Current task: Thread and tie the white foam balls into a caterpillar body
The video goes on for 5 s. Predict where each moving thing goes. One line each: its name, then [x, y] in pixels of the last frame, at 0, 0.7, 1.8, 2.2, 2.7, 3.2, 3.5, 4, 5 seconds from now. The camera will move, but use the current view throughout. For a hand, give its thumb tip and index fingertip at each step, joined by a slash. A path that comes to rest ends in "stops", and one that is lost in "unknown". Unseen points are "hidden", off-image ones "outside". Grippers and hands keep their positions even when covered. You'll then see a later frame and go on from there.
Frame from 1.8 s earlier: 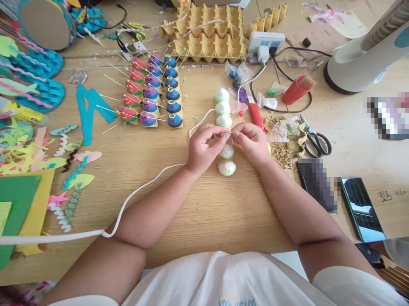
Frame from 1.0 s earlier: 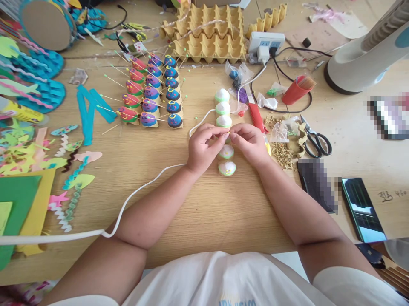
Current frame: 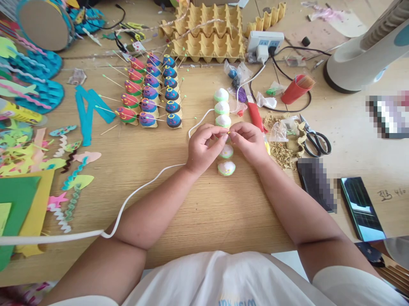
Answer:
left hand: [228, 134]/[229, 132] [228, 133]/[227, 135] [225, 132]/[227, 132] [227, 134]/[227, 132] [229, 134]/[227, 132] [226, 131]/[226, 133] [225, 129]/[225, 132] [223, 125]/[223, 134] [225, 128]/[227, 131]
right hand: [227, 132]/[228, 136] [224, 134]/[228, 138] [227, 130]/[230, 134] [228, 129]/[229, 135] [225, 133]/[228, 135] [225, 133]/[227, 136] [224, 134]/[226, 132] [220, 134]/[225, 134] [226, 130]/[227, 127]

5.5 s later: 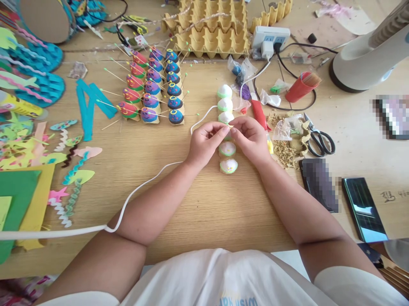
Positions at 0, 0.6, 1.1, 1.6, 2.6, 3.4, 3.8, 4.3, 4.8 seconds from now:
left hand: [230, 126]/[228, 129] [229, 125]/[228, 129] [230, 124]/[228, 129] [227, 124]/[226, 128] [228, 123]/[226, 128] [226, 119]/[225, 128] [221, 116]/[224, 128] [218, 116]/[225, 128] [217, 116]/[225, 125]
right hand: [228, 129]/[229, 126] [228, 130]/[227, 127] [227, 131]/[226, 128] [227, 127]/[228, 127] [236, 119]/[238, 118] [236, 118]/[234, 120] [229, 124]/[232, 128] [232, 120]/[232, 123] [235, 117]/[239, 112]

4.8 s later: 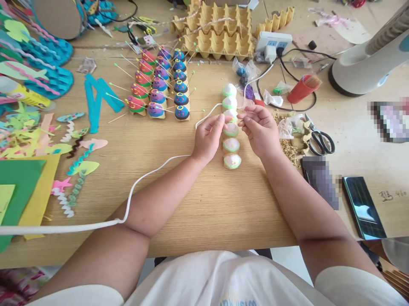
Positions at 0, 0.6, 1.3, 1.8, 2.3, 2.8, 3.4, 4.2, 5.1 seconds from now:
thin yellow clay strip: [231, 118] [232, 118] [230, 121] [231, 122] [231, 121] [237, 137] [240, 143] [237, 147] [235, 146]
left hand: [224, 111]/[230, 121] [224, 112]/[231, 121] [226, 113]/[233, 120] [228, 113]/[233, 121] [228, 113]/[233, 120] [227, 112]/[232, 123] [230, 115]/[235, 123] [235, 119]/[238, 131] [234, 120]/[238, 135]
right hand: [241, 114]/[243, 109] [248, 108]/[247, 108] [229, 122]/[232, 124] [228, 121]/[234, 126] [231, 119]/[236, 124] [233, 138]/[239, 137] [240, 143]/[242, 146] [238, 148]/[238, 152] [236, 148]/[238, 151]

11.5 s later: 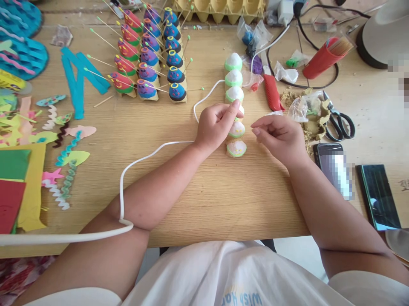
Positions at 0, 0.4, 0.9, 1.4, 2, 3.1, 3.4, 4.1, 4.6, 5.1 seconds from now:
left hand: [243, 94]/[244, 117] [241, 98]/[244, 107] [237, 96]/[242, 100] [240, 98]/[242, 99] [243, 105]/[244, 98] [247, 104]/[242, 106] [243, 100]/[239, 104] [232, 94]/[230, 108] [231, 92]/[230, 113] [236, 94]/[231, 121]
right hand: [248, 128]/[247, 129] [259, 113]/[259, 118] [267, 82]/[265, 85] [255, 97]/[252, 95] [246, 103]/[245, 102] [260, 98]/[245, 107] [265, 92]/[249, 103] [258, 96]/[248, 102] [260, 97]/[247, 100] [235, 116]/[232, 104]

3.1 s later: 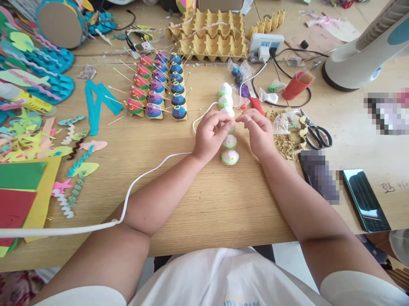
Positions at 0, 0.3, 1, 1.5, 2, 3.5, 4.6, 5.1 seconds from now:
left hand: [235, 121]/[232, 122] [232, 118]/[230, 121] [223, 114]/[223, 124] [222, 112]/[223, 127] [226, 114]/[224, 134] [229, 120]/[233, 114] [234, 121]/[233, 120] [235, 122]/[235, 120]
right hand: [245, 116]/[235, 123] [248, 112]/[238, 120] [243, 114]/[237, 119] [246, 115]/[236, 118] [226, 130]/[224, 121] [237, 119]/[234, 123] [238, 119]/[235, 125] [238, 119]/[236, 127]

